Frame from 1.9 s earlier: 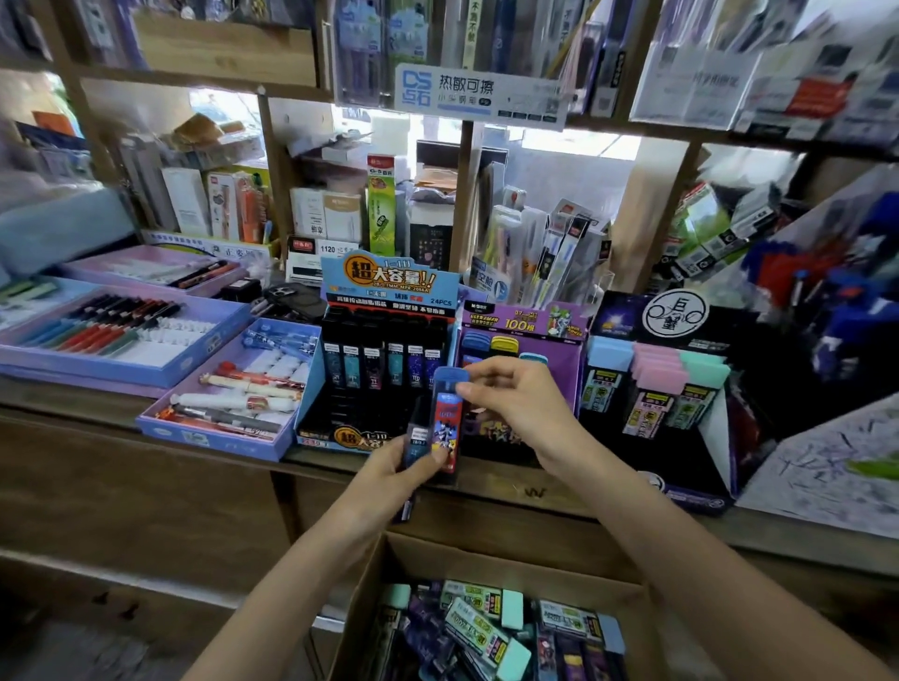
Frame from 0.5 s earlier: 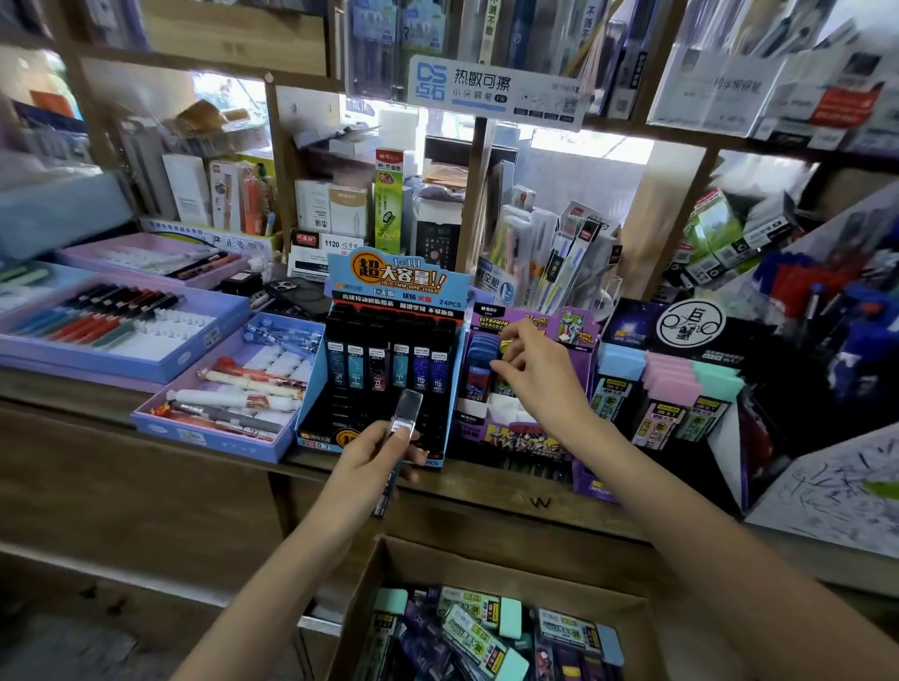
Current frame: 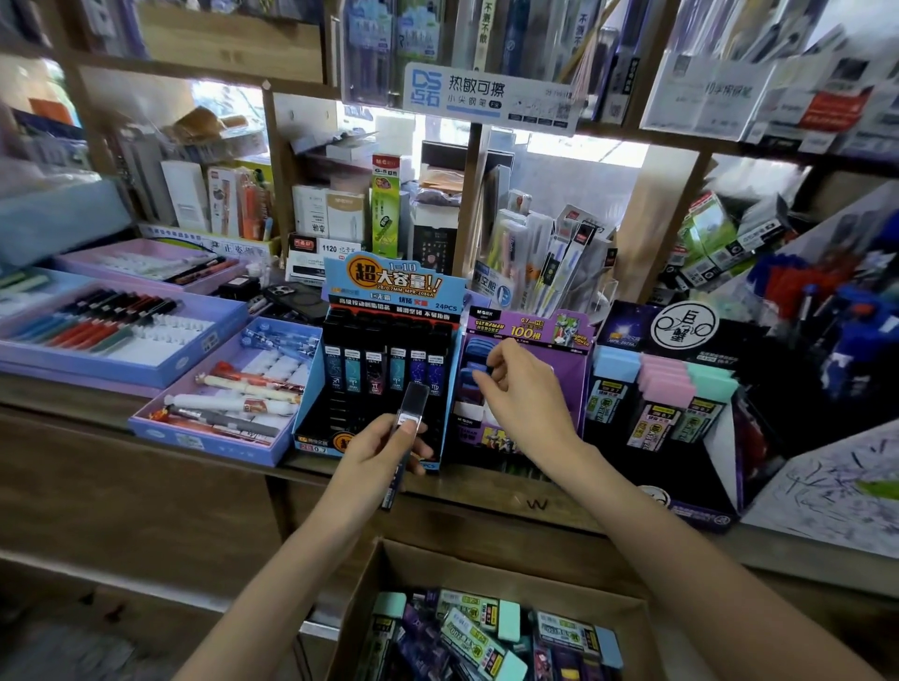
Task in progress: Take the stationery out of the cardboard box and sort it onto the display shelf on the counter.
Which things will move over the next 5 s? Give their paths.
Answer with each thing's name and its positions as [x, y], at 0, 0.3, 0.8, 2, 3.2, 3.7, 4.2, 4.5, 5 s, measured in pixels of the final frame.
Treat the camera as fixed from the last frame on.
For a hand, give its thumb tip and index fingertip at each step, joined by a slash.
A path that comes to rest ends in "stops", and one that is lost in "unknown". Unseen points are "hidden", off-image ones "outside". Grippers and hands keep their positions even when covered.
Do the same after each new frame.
slim blue lead tube with black cap: [403, 442] [413, 444] [409, 358] [395, 370] stops
left hand: [412, 422]/[430, 426] [424, 417]/[443, 423] [367, 454]/[353, 419] [433, 618]/[432, 598] outside outside outside outside outside
right hand: [475, 369]/[487, 368] [425, 383]/[421, 388] [417, 325]/[418, 318] [526, 578]/[522, 569] outside outside outside outside outside

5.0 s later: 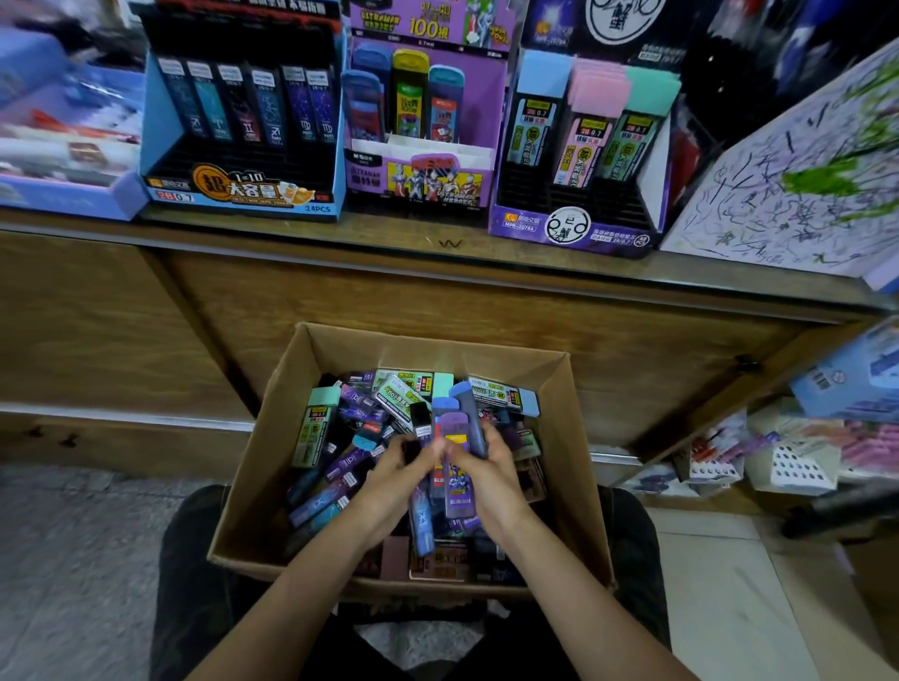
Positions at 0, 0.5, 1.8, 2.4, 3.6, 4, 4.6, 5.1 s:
blue-capped lead case with red label: [469, 418] [462, 432] [406, 23] [376, 85] [363, 66] stops
purple lead case with yellow label: [457, 466] [441, 459] [256, 159] [262, 159] [351, 161] [462, 112] [481, 117] [477, 113]
blue-capped lead case with red label: [442, 428] [424, 446] [268, 128] [273, 122] [332, 145] [357, 153] [373, 152] [398, 153]
slim blue lead tube with black cap: [423, 428] hidden hidden hidden [321, 210] [339, 205] [356, 206] [378, 200]
slim blue-pink lead tube with black cap: [419, 504] [413, 505] [267, 268] [268, 259] [328, 266] [343, 261] [356, 259] [375, 264]
left hand: [444, 444]/[438, 441] [443, 466]/[437, 443] [273, 189]/[261, 159] [279, 188]/[264, 155] [326, 152]/[340, 158] [347, 152]/[355, 146] [365, 149]/[368, 144] [391, 155]/[392, 147]
right hand: [441, 446]/[449, 422] [455, 438]/[461, 417] [408, 10]/outside [385, 65]/[387, 63] [364, 140]/[360, 152] [475, 92]/[490, 78] [485, 99]/[499, 97] [436, 80]/[433, 92]

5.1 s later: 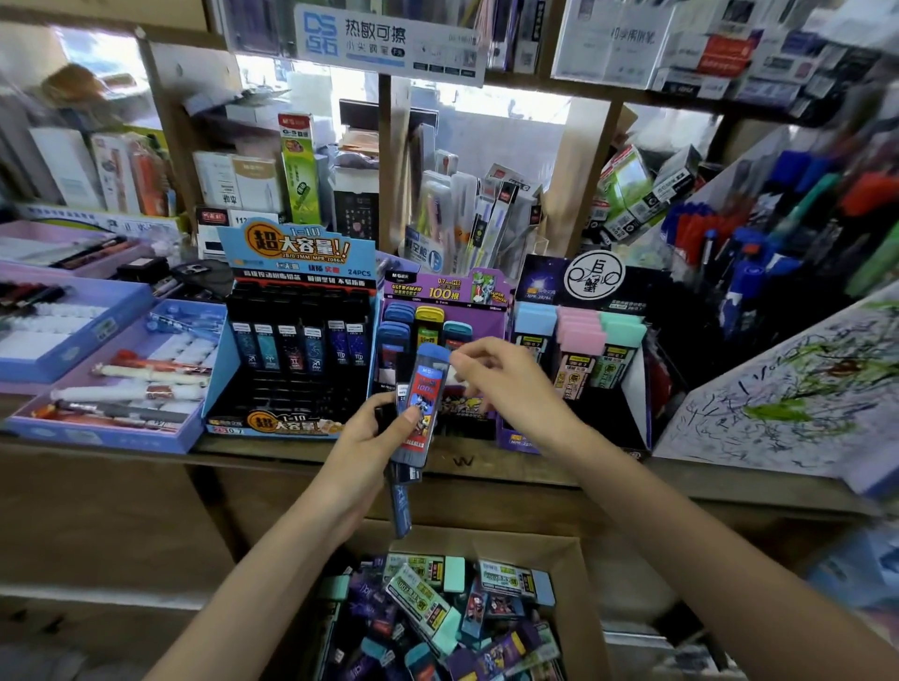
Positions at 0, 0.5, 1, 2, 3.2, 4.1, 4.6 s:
blue-capped lead case with red label: [421, 404] [410, 307] [393, 343] hidden hidden [393, 347] [393, 347]
slim blue lead tube with black cap: [405, 442] [344, 424] [341, 424] [359, 355] [337, 345] stops
slim blue-pink lead tube with black cap: [400, 503] [342, 500] [337, 506] [314, 481] [261, 469] [356, 319] [353, 342]
left hand: [416, 408]/[416, 394] [342, 402]/[353, 398] [338, 406]/[354, 403] [307, 399]/[317, 404] [264, 405]/[276, 409] [320, 401]/[308, 362] [312, 425]/[304, 393]
right hand: [453, 354]/[450, 356] [434, 280]/[440, 273] [398, 322]/[404, 309] [373, 294]/[366, 294] [332, 309]/[343, 309] [368, 267]/[373, 268] [349, 301]/[352, 297]

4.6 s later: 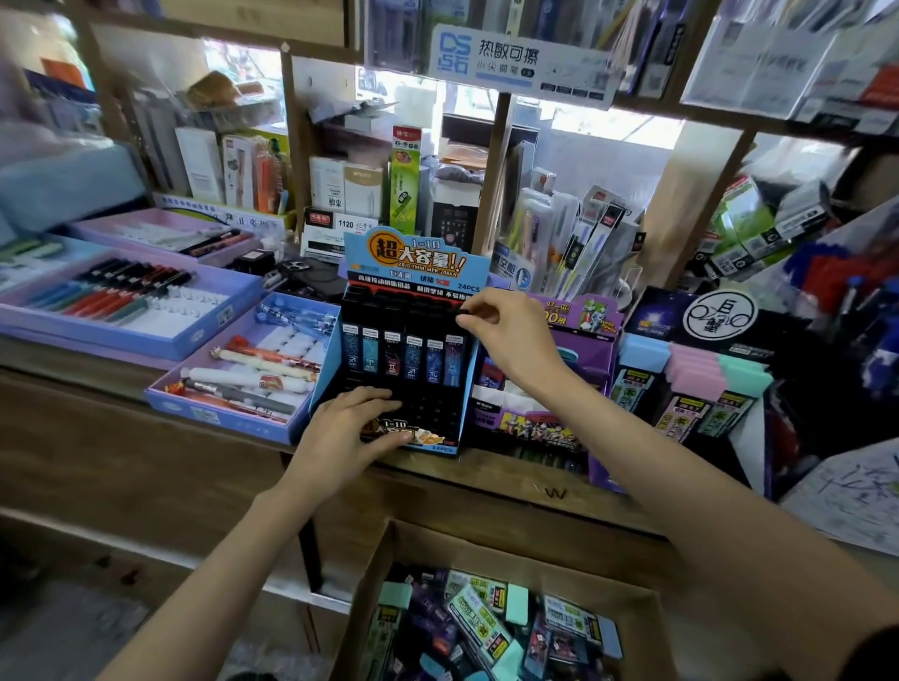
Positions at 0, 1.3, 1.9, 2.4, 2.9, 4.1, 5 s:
purple lead case with yellow label: hidden outside outside outside outside [581, 665] [611, 358]
purple lead case with yellow label: hidden outside hidden hidden outside [538, 659] [513, 467]
slim purple lead tube with black cap: hidden hidden hidden hidden outside [493, 628] [470, 458]
left hand: [408, 433]/[399, 400] [463, 663]/[460, 629] outside/[443, 667] outside/[426, 668] outside/[429, 675] [515, 614]/[522, 605] [494, 442]/[502, 427]
right hand: [459, 316]/[461, 312] [571, 608]/[558, 598] outside/[551, 674] outside outside [570, 654]/[558, 643] [605, 355]/[626, 339]

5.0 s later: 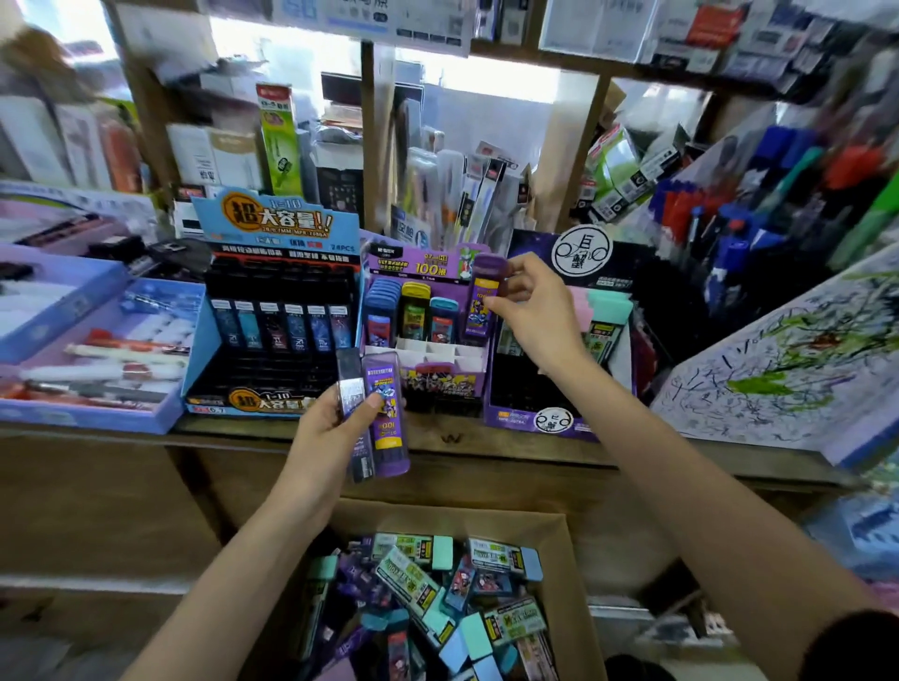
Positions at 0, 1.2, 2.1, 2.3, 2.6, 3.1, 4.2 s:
purple lead case with yellow label: [385, 414] [406, 367] [476, 303] stops
slim purple lead tube with black cap: [355, 416] [356, 386] [356, 405] [358, 406] [378, 402] [353, 308] [243, 324]
left hand: [378, 397]/[385, 382] [374, 370]/[381, 360] [357, 376]/[368, 386] [362, 378]/[373, 385] [382, 371]/[395, 374] [289, 395]/[265, 354] [216, 398]/[189, 355]
right hand: [481, 300]/[495, 281] [434, 400]/[427, 395] [471, 300]/[476, 284] [471, 300]/[477, 287] [394, 345]/[392, 350] [366, 274]/[370, 276] [220, 294]/[241, 322]

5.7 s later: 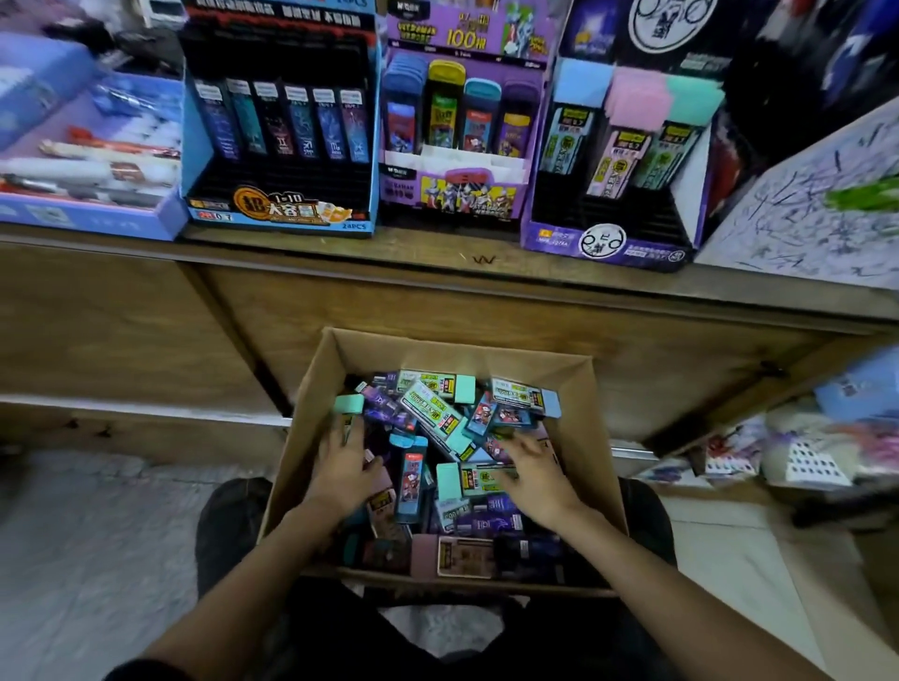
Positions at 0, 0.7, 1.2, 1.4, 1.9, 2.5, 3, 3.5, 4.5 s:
mint-green capped lead box: [344, 428] [369, 467] [365, 481] [363, 462] [423, 429] [421, 383] [421, 339] [363, 262] [419, 207]
mint-green capped lead box: [475, 480] [482, 478] [487, 468] [501, 461] [489, 409] [442, 376] [468, 335] [479, 240] [700, 118]
light-blue lead case with cartoon label: hidden hidden hidden [528, 479] [502, 425] [461, 423] [449, 377] [398, 285] [454, 228]
left hand: [381, 451]/[357, 406] [387, 470]/[362, 450] [384, 495]/[371, 464] [380, 475]/[367, 453] [440, 423]/[438, 402] [450, 379]/[447, 358] [463, 340]/[466, 316] [404, 276]/[402, 246] [462, 217]/[455, 183]
right hand: [492, 465]/[495, 431] [494, 483]/[499, 455] [500, 485]/[504, 451] [516, 479]/[517, 448] [497, 429]/[507, 404] [475, 347]/[462, 364] [451, 313]/[445, 319] [491, 213]/[483, 206] [713, 118]/[726, 92]

